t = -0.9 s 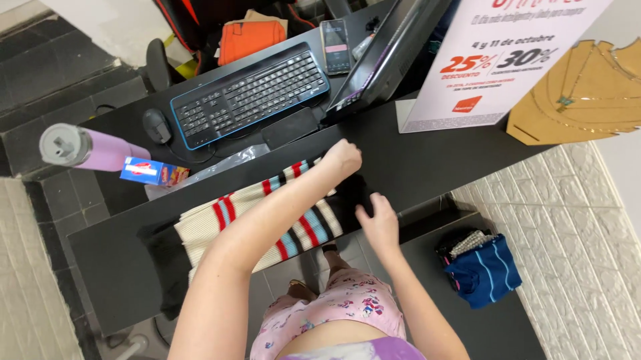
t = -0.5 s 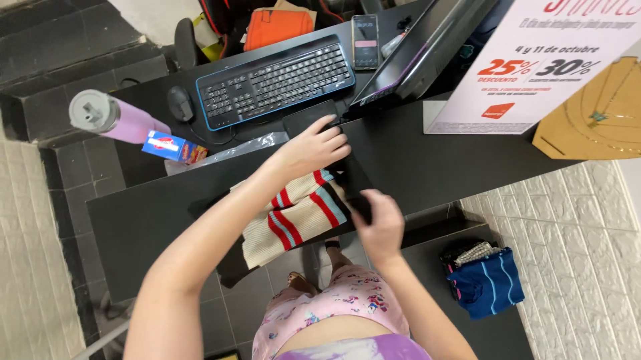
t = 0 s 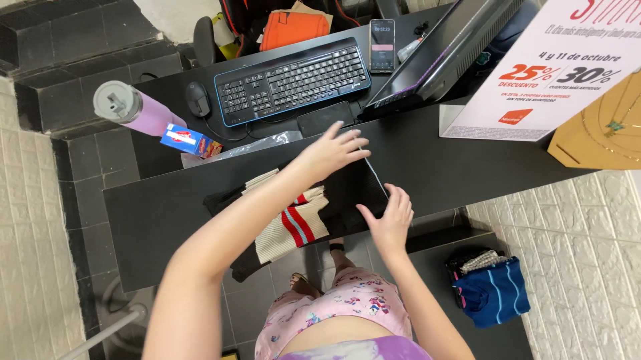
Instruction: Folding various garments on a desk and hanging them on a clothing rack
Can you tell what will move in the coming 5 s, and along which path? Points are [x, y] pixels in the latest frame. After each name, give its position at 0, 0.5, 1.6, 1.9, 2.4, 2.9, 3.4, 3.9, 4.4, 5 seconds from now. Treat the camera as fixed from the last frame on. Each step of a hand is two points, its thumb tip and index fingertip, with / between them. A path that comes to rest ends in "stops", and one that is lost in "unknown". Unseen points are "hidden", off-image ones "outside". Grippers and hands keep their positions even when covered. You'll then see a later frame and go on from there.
cream and black striped knit sweater: [306, 205] [331, 189] [321, 183] [324, 181] [324, 192] [325, 290] outside outside [517, 301] [480, 289]
left hand: [342, 161]/[363, 154] [337, 135]/[340, 136] [291, 188]/[286, 164] [285, 213]/[293, 207] [304, 214]/[283, 202] [312, 330]/[312, 307] outside outside [567, 318]/[549, 295] [503, 289]/[483, 270]
right hand: [357, 207]/[384, 187] [361, 196]/[373, 188] [350, 197]/[357, 175] [367, 210]/[353, 203] [349, 201]/[361, 189] [368, 316]/[364, 304] outside outside [576, 357]/[581, 349] [501, 320]/[498, 318]

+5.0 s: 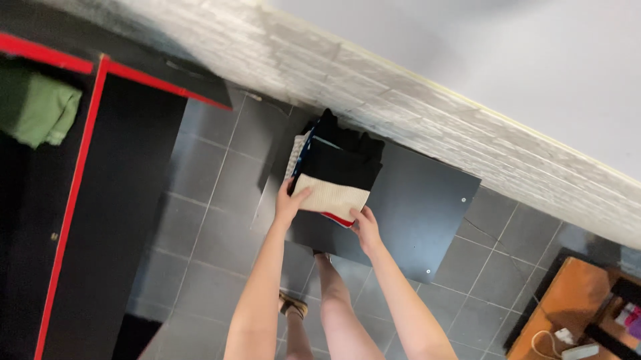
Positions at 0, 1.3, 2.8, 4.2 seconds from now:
cream and black striped knit sweater: [338, 174] [342, 156] [342, 156] hidden
left hand: [315, 187]/[294, 178] outside unknown
right hand: [349, 210]/[354, 203] [297, 285]/[292, 281] unknown

